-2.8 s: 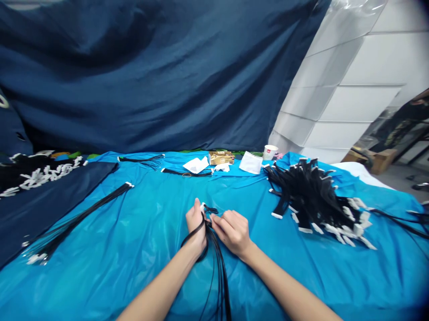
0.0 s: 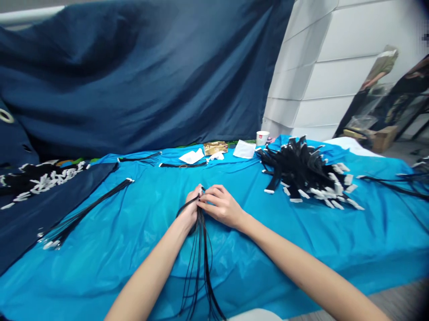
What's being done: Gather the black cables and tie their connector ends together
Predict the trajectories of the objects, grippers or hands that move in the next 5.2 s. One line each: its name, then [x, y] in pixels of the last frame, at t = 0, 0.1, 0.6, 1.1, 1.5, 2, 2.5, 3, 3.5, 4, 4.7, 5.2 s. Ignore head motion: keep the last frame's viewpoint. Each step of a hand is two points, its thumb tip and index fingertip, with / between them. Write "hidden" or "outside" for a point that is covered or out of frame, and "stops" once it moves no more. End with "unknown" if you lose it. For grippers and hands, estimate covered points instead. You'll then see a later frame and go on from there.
black cable bundle with white connector: [202, 223] [202, 221] [200, 213] [201, 216] [200, 215] [197, 213] [197, 214] [203, 214] stops
left hand: [203, 185]/[201, 193] [205, 184]/[203, 192] [203, 185]/[200, 195] [202, 187]/[199, 196] [204, 187]/[201, 195] [204, 186]/[201, 196] [204, 184]/[201, 197] [194, 181]/[198, 196] [192, 181]/[195, 196] [191, 181]/[195, 196] stops
right hand: [203, 207]/[198, 206] [204, 204]/[198, 202] [203, 204]/[198, 201] [203, 206]/[198, 205] [202, 205]/[197, 205] [212, 185]/[211, 185] [242, 163]/[241, 159] [209, 193]/[209, 197] [208, 195]/[209, 200] [208, 195]/[209, 199] [208, 193]/[208, 199] [207, 191]/[208, 198]

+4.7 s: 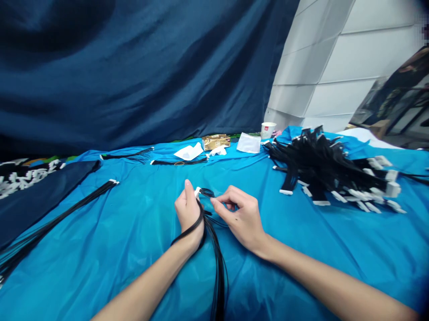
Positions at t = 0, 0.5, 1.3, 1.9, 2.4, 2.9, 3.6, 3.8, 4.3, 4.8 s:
black cable bundle with white connector: [210, 230] [210, 229] [213, 231] [214, 233] [193, 228] [185, 228] [186, 226] [190, 228] [196, 234] [199, 235]
left hand: [189, 183]/[195, 203] [187, 181]/[195, 201] [197, 184]/[199, 206] [200, 186]/[203, 206] [184, 175]/[186, 195] [190, 183]/[188, 197] [195, 187]/[192, 198] [194, 182]/[191, 199] [197, 185]/[194, 203] [200, 188]/[196, 203]
right hand: [215, 201]/[216, 208] [214, 198]/[216, 208] [214, 201]/[214, 209] [215, 202]/[214, 208] [206, 217]/[194, 206] [219, 200]/[207, 197] [220, 200]/[208, 195] [216, 211]/[207, 206] [207, 223]/[201, 221] [206, 222]/[203, 226]

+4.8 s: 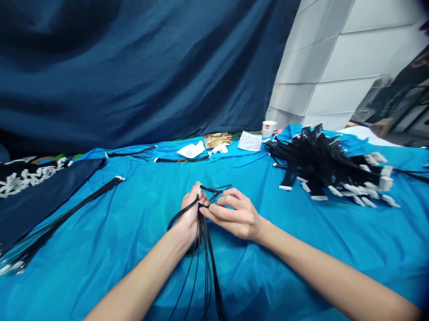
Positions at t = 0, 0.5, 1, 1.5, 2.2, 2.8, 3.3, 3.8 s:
left hand: [203, 182]/[199, 196] [204, 185]/[202, 196] [199, 177]/[199, 197] [192, 176]/[197, 194] [193, 175]/[196, 195] [193, 176]/[197, 195] [197, 176]/[199, 195] [201, 178]/[201, 198]
right hand: [210, 213]/[207, 216] [212, 206]/[207, 205] [260, 155]/[252, 152] [216, 203]/[212, 202] [216, 203]/[216, 203] [217, 201]/[217, 202] [216, 202]/[214, 201] [216, 203]/[213, 203]

